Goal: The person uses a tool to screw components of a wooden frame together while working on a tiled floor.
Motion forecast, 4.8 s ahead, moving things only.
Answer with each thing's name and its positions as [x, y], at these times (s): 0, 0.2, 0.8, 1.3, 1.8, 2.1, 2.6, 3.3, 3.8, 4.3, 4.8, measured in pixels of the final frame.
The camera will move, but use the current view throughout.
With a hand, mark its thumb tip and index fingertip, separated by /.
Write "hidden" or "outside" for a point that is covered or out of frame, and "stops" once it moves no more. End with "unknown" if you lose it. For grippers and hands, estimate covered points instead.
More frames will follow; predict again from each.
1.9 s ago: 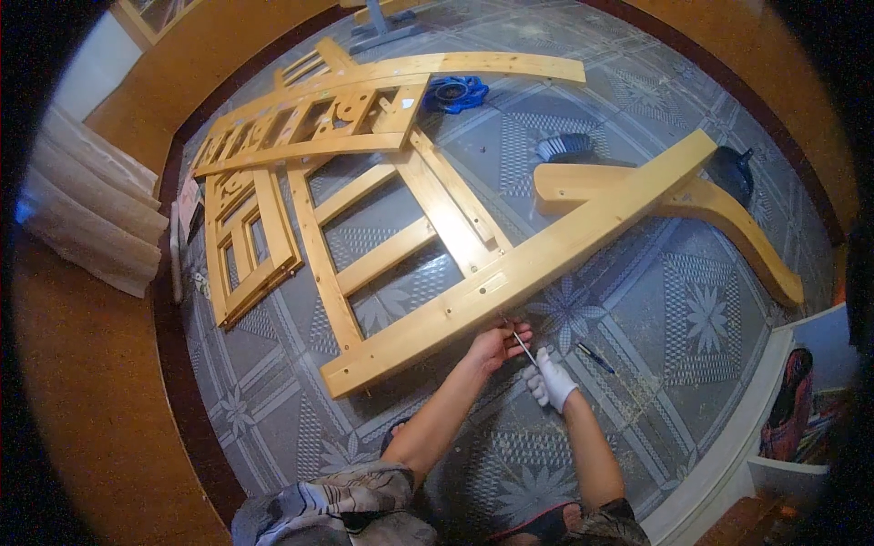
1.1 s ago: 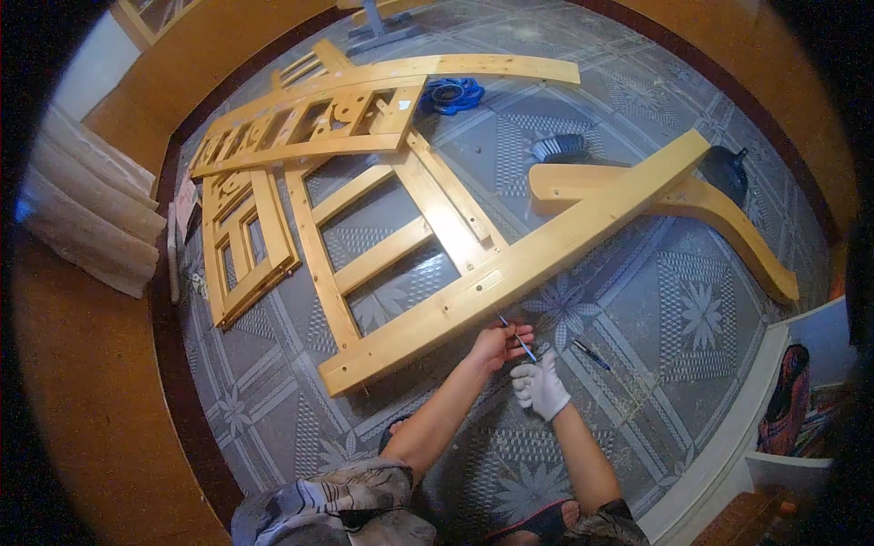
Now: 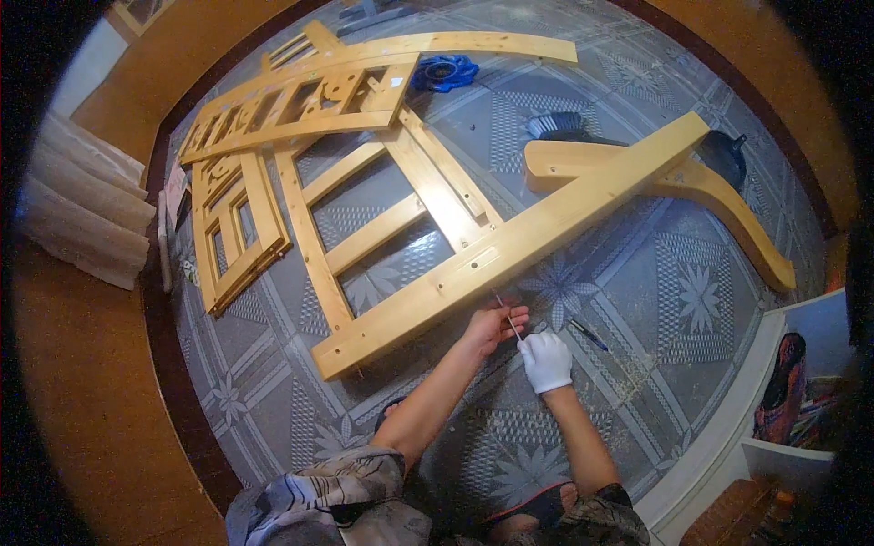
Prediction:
right hand: [523, 342]/[531, 344] [536, 332]/[530, 344] [518, 345]/[517, 352] [538, 334]/[523, 351] [545, 330]/[531, 343] [531, 338]/[527, 352] [537, 335]/[527, 357] [544, 332]/[533, 354] [529, 340]/[524, 355] [529, 338]/[538, 339] [544, 331]/[536, 351]

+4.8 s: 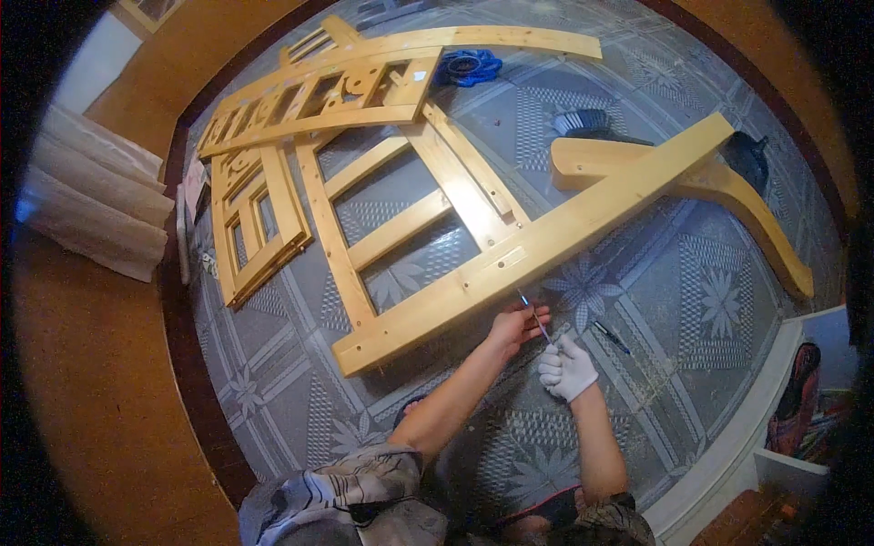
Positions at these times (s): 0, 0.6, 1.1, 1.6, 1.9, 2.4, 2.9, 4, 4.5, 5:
metal L-shaped hex key: [541, 326] [554, 339] [593, 350] [573, 343] [557, 336] [544, 333] [527, 332] [533, 322] [534, 330] [533, 329]
long metal bolt: [523, 298] [542, 306] [564, 315] hidden hidden hidden [516, 299] stops
left hand: [533, 306]/[536, 302] [554, 314]/[554, 326] [571, 315]/[579, 321] [564, 316]/[571, 325] [548, 313]/[552, 325] [535, 311]/[542, 320] [521, 309]/[528, 313] stops
right hand: [567, 332]/[558, 351] [557, 345]/[554, 356] [596, 371]/[604, 372] [595, 356]/[589, 372] [565, 329]/[547, 350] [555, 348]/[554, 362] [533, 351]/[536, 356] [548, 338]/[550, 342] [562, 338]/[550, 355] [544, 347]/[541, 354]

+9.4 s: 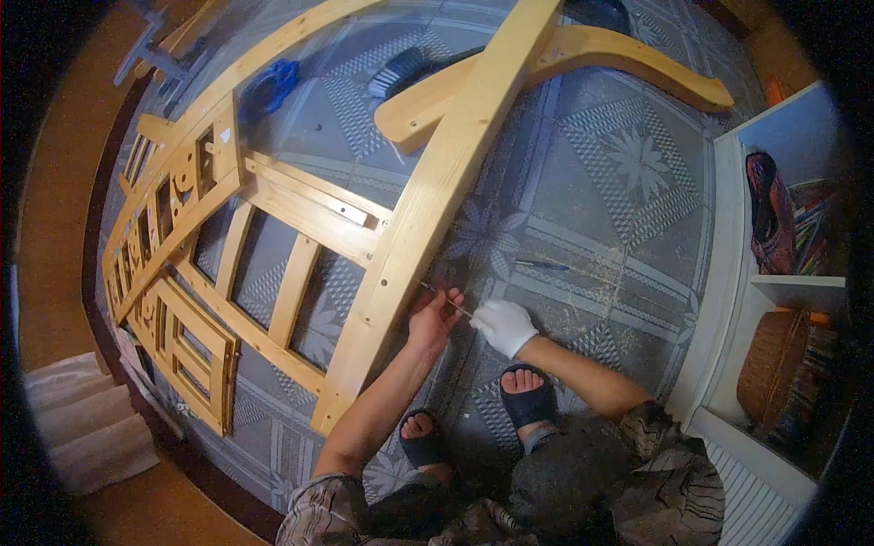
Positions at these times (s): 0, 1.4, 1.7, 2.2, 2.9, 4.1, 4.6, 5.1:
metal L-shaped hex key: [460, 308] [487, 318] stops
left hand: [440, 293]/[446, 286] [424, 292]/[432, 284] [431, 289]/[436, 285] [429, 281]/[434, 275] [432, 289]/[434, 281] [421, 291]/[427, 282] [433, 281]/[433, 274] [437, 278]/[438, 271]
right hand: [475, 321]/[479, 318] [521, 305]/[525, 304] [460, 277]/[461, 275] [466, 282]/[465, 282] [436, 276]/[433, 287] [433, 288]/[436, 275] [456, 282]/[457, 274] [467, 273]/[470, 272]

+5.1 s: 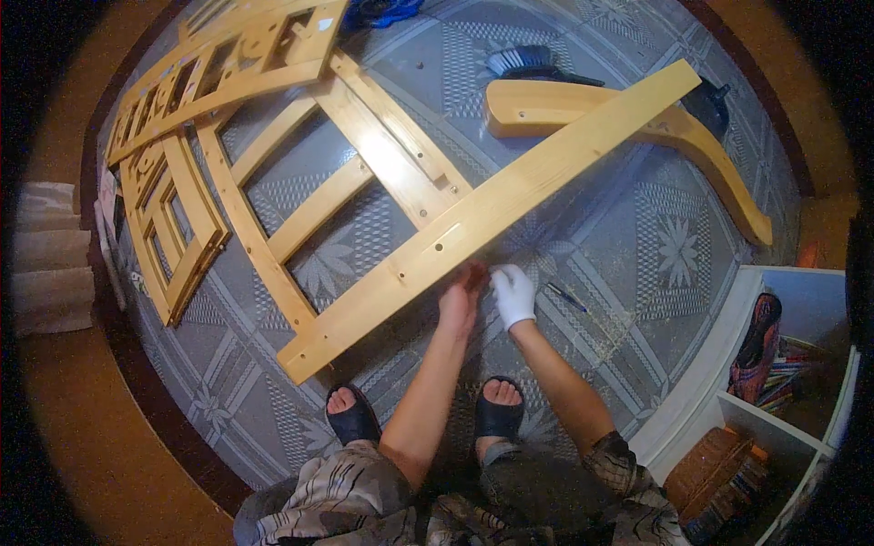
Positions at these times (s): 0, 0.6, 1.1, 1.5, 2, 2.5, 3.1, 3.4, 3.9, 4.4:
metal L-shaped hex key: [515, 325] [515, 325] [515, 325] [515, 325] [515, 325] [515, 325] [542, 315] [526, 278] [523, 261] [524, 273]
long metal bolt: [474, 268] [465, 269] [466, 273] [472, 272] [481, 293] [600, 322] [591, 317] stops
left hand: [466, 264]/[469, 258] [469, 276]/[477, 274] [474, 280]/[481, 279] [484, 292]/[490, 296] [504, 320]/[510, 321] [515, 323]/[520, 327] [483, 295]/[485, 297] [499, 265]/[501, 266] [495, 249]/[497, 249] [492, 269]/[495, 270]
right hand: [495, 272]/[496, 272] [485, 255]/[483, 255] [464, 267]/[471, 267] [472, 282]/[479, 281] [489, 305]/[493, 307] [594, 339]/[598, 338] [517, 312]/[526, 309] [502, 284]/[499, 290] [502, 262]/[494, 276] [498, 282]/[493, 296]

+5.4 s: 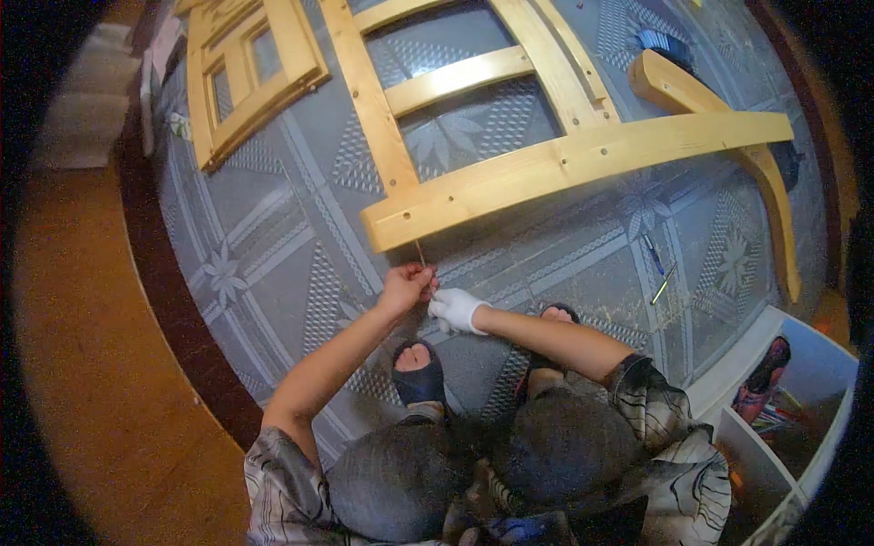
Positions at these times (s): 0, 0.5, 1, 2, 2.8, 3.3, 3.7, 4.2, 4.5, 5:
metal L-shaped hex key: [430, 280] [416, 292] [415, 296] [413, 290] [414, 288] [409, 294] [423, 284] [423, 289] [413, 292] [413, 293]
left hand: [430, 270]/[433, 273] [441, 268]/[444, 266] [439, 267]/[447, 265] [433, 265]/[435, 265] [432, 262]/[438, 260] stops
right hand: [432, 310]/[435, 316] [442, 303]/[446, 312] [453, 304]/[442, 310] [433, 315]/[446, 307] [441, 314]/[448, 304] [441, 319]/[434, 315] [443, 309]/[456, 301] [451, 311]/[458, 302] [444, 322]/[448, 311] [442, 317]/[442, 306]

